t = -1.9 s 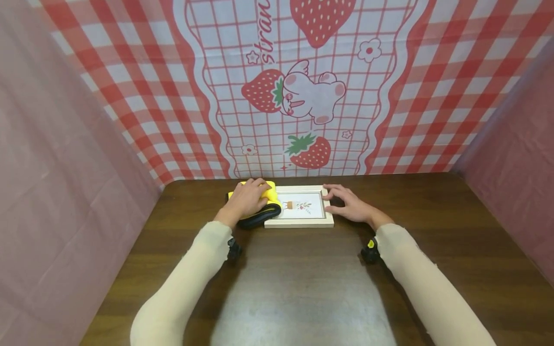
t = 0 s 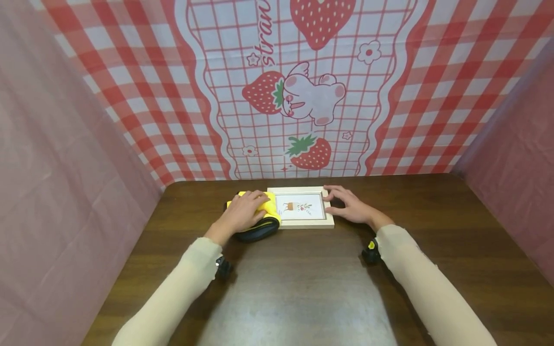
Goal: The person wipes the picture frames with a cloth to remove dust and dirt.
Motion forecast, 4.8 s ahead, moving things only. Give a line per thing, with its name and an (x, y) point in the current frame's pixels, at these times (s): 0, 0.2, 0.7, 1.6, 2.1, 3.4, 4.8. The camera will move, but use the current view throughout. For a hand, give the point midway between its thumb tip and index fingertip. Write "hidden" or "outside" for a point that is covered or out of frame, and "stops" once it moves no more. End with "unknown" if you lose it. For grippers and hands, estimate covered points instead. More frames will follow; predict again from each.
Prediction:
yellow cloth with black trim: (255, 215) (255, 211) (257, 204) (257, 205) (255, 215) (244, 219) (242, 216)
left hand: (274, 205) (274, 201) (275, 194) (274, 196) (273, 206) (259, 209) (264, 213)

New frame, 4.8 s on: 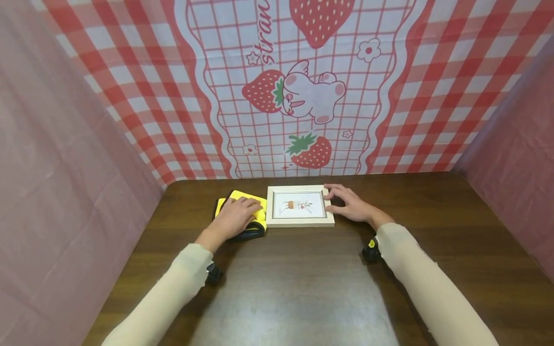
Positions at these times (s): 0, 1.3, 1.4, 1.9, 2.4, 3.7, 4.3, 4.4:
yellow cloth with black trim: (242, 214) (245, 199) (245, 199) (244, 200) (244, 205) (243, 215) (244, 209) (243, 207)
left hand: (265, 211) (267, 195) (267, 195) (266, 196) (265, 202) (265, 212) (266, 205) (266, 202)

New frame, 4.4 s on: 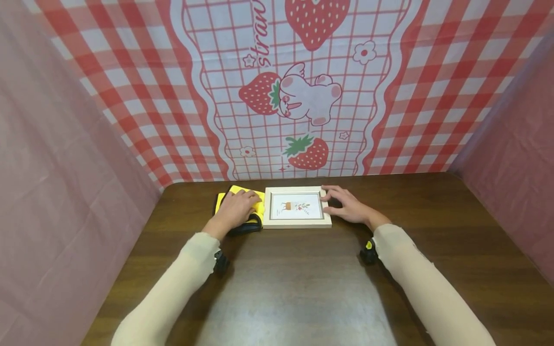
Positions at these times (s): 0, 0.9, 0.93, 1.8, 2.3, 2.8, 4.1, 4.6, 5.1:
yellow cloth with black trim: (241, 209) (243, 199) (243, 199) (241, 208) (241, 219) (240, 221) (241, 236) (264, 249) (293, 254)
left hand: (263, 204) (265, 193) (265, 194) (264, 206) (263, 218) (262, 219) (260, 226) (284, 237) (317, 247)

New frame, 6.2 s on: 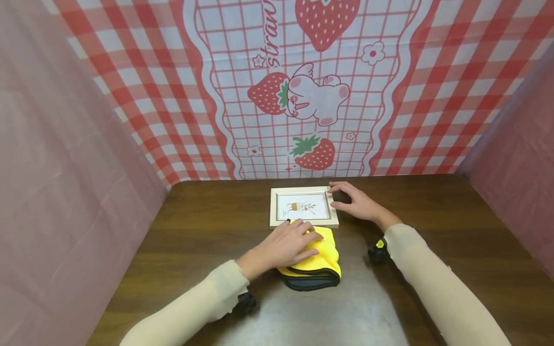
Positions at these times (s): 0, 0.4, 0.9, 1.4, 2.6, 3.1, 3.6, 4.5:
left hand: (325, 244) (308, 240) (287, 229) (276, 221) (280, 224) stops
right hand: (333, 199) (343, 203) (343, 209) (335, 228) (312, 278) (313, 277) (313, 268) (315, 262)

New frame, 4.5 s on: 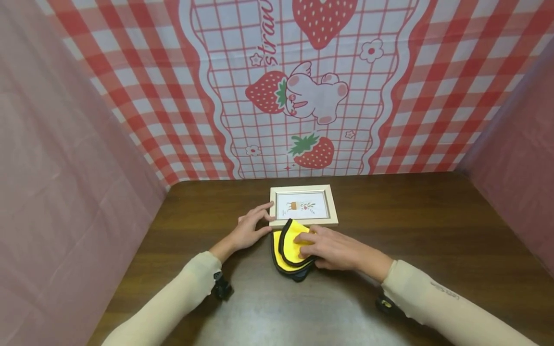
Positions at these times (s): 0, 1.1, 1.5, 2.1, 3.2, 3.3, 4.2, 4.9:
yellow cloth with black trim: (299, 250) (325, 229) (331, 225) (329, 225) (326, 203) (325, 200) (324, 199) (327, 207)
right hand: (315, 261) (340, 240) (344, 234) (342, 235) (334, 207) (335, 206) (334, 204) (338, 215)

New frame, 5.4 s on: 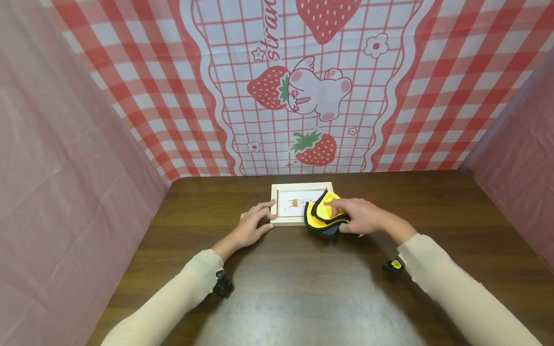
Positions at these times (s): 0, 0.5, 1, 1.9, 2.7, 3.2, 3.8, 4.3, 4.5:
yellow cloth with black trim: (330, 213) (329, 215) (329, 214) (326, 196) (326, 196) (327, 203) (329, 215) (329, 214) (331, 207)
right hand: (341, 223) (340, 224) (339, 221) (335, 201) (335, 202) (337, 212) (340, 224) (340, 219) (342, 213)

